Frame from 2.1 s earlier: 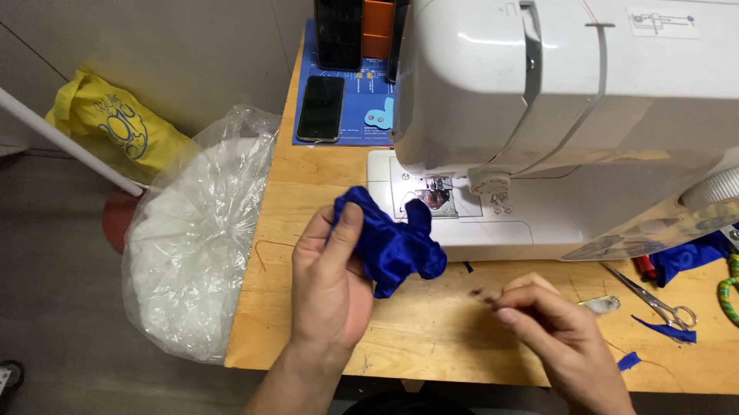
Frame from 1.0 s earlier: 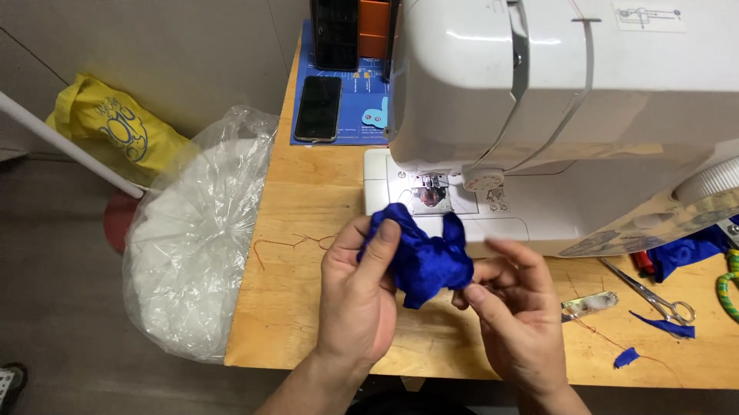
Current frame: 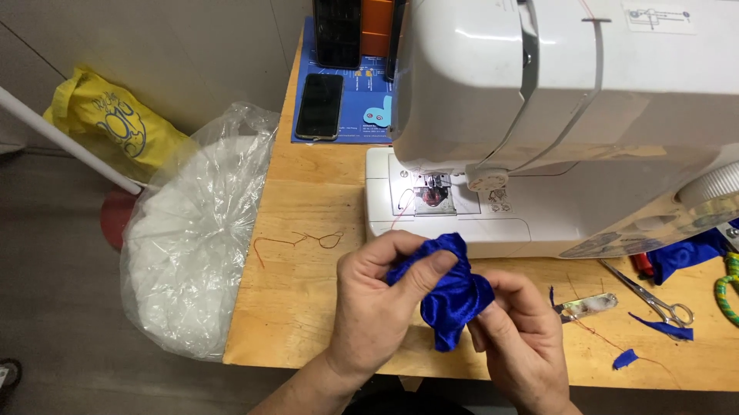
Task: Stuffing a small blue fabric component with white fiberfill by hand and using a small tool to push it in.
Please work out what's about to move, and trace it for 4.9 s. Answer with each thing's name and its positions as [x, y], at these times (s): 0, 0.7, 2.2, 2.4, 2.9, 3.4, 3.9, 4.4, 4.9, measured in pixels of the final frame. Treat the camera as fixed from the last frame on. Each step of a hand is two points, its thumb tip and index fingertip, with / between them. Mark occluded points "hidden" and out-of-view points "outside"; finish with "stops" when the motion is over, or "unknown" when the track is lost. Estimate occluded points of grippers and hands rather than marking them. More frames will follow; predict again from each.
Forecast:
blue velvet toy shell: [447, 288] [456, 303] [449, 303] [452, 306] [453, 305] [453, 303] stops
left hand: [451, 257]/[447, 260] [457, 270]/[454, 267] [445, 268]/[436, 263] [446, 269]/[440, 264] [444, 268]/[436, 266] [448, 262]/[441, 264] [438, 256]/[432, 254] [447, 264]/[436, 262] [441, 259]/[430, 262]
right hand: [484, 304]/[476, 284] [496, 313]/[484, 294] [490, 314]/[478, 298] [483, 313]/[475, 296] [487, 315]/[476, 300] [485, 310]/[474, 300] [487, 316]/[475, 296] [481, 310]/[467, 293] [486, 313]/[472, 297]

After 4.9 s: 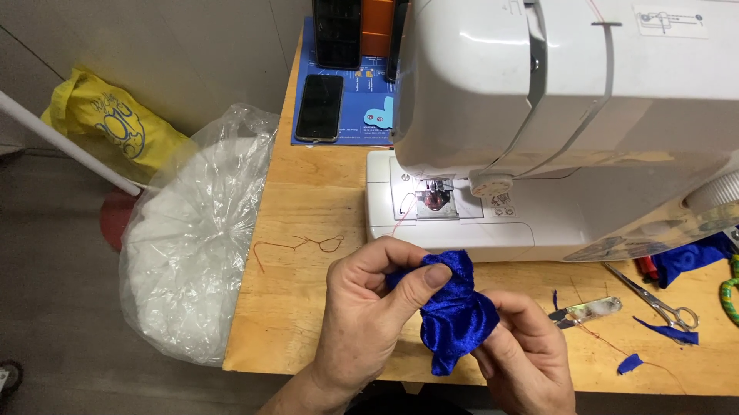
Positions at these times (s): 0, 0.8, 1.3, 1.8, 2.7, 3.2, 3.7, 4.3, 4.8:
left hand: [444, 270]/[433, 273] [447, 271]/[437, 278] [438, 265]/[432, 260] [439, 274]/[432, 272] [434, 266]/[424, 263] [442, 271]/[433, 263] [445, 273]/[432, 281] [437, 263]/[431, 250] [443, 260]/[438, 257]

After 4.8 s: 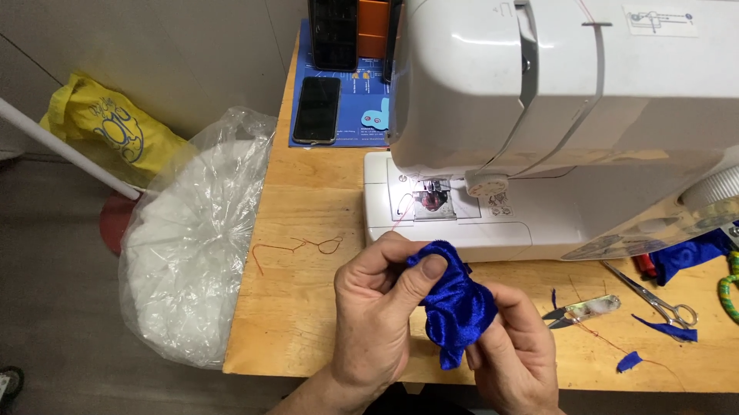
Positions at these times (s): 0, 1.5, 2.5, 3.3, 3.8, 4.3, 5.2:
blue velvet toy shell: [454, 301] [451, 305] [445, 299] [404, 268] [399, 265] [396, 261] [401, 265]
metal tweezers: hidden hidden hidden [547, 298] [468, 305] [448, 301] [454, 295]
left hand: [439, 260]/[434, 258] [441, 271]/[427, 280] [428, 258]/[417, 269] [355, 218]/[360, 222] [351, 213]/[356, 222] [366, 213]/[368, 217] [361, 218]/[357, 221]
right hand: [484, 314]/[472, 294] [476, 312]/[465, 301] [475, 313]/[470, 288] [577, 301]/[577, 304] [478, 323]/[462, 326] [468, 325]/[453, 252] [462, 307]/[449, 287]

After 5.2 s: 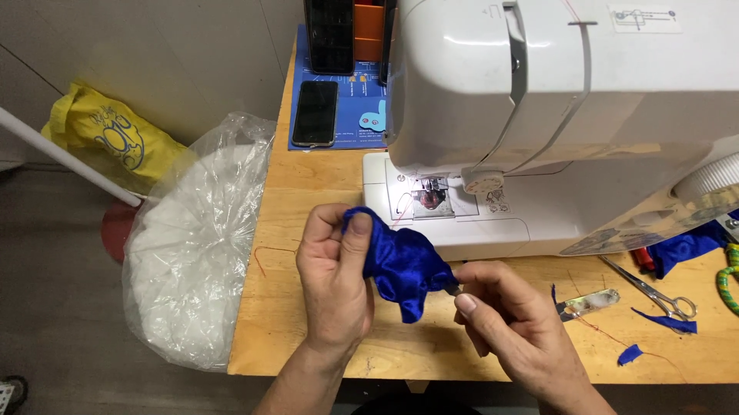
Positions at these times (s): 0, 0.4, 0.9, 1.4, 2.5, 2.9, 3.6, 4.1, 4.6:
blue velvet toy shell: [402, 262] [403, 254] [400, 258] [426, 271] [443, 277] [442, 281] [440, 282] [449, 286] [459, 300]
left hand: [362, 217]/[357, 220] [364, 220]/[364, 221] [366, 214]/[366, 215] [410, 241]/[406, 233] [424, 244]/[416, 234] [424, 245]/[417, 231] [415, 245]/[411, 233] [437, 272]/[426, 229] [447, 273]/[439, 259]
right hand: [462, 302]/[449, 283] [461, 296]/[452, 254] [457, 295]/[443, 264] [462, 286]/[465, 268] [482, 292]/[467, 265] [479, 295]/[465, 273] [478, 294]/[463, 270] [480, 296]/[465, 271] [482, 301]/[478, 288]

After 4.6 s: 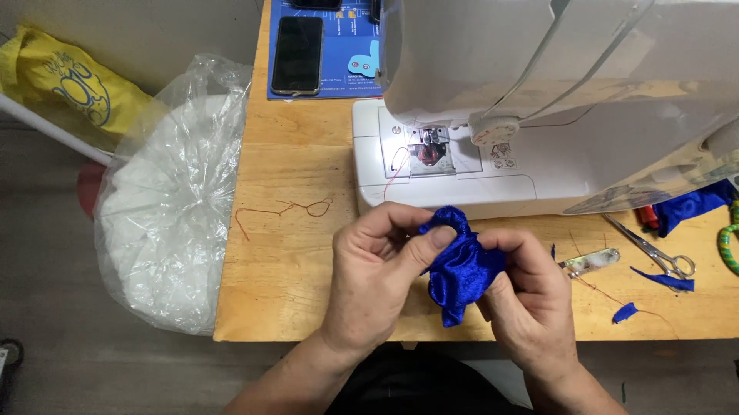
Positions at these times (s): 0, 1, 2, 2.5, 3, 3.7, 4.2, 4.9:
blue velvet toy shell: [460, 265] [443, 269] [456, 278] [457, 287] [453, 280] [455, 282] [455, 281] [456, 258]
left hand: [448, 236]/[439, 220] [427, 234]/[427, 234] [442, 236]/[427, 254] [450, 247]/[446, 244] [439, 244]/[435, 220] [443, 247]/[437, 234] [444, 244]/[432, 244] [439, 245]/[419, 183]
right hand: [485, 265]/[480, 251] [476, 280]/[463, 254] [475, 276]/[467, 253] [473, 278]/[471, 268] [471, 284]/[461, 244] [471, 277]/[461, 253] [466, 273]/[458, 255] [473, 264]/[456, 232]

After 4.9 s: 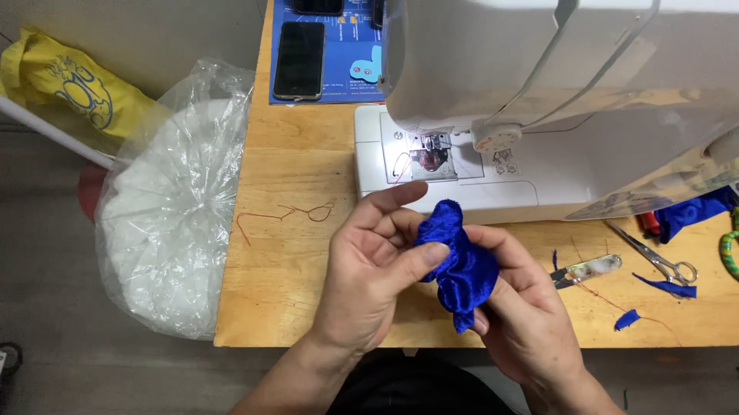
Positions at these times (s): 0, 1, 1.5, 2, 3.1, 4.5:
blue velvet toy shell: [460, 263] [398, 220] [413, 231] [449, 245] [439, 255] [459, 289]
metal tweezers: hidden [477, 253] [569, 264] [541, 269] hidden hidden
left hand: [443, 250]/[423, 187] [354, 197]/[354, 194] [353, 194]/[357, 190] [418, 235]/[397, 217] [426, 239]/[415, 231] [442, 254]/[440, 248]
right hand: [476, 269]/[459, 236] [494, 280]/[482, 247] [570, 267]/[588, 257] [516, 271]/[534, 257] [495, 283]/[476, 248] [487, 298]/[482, 285]

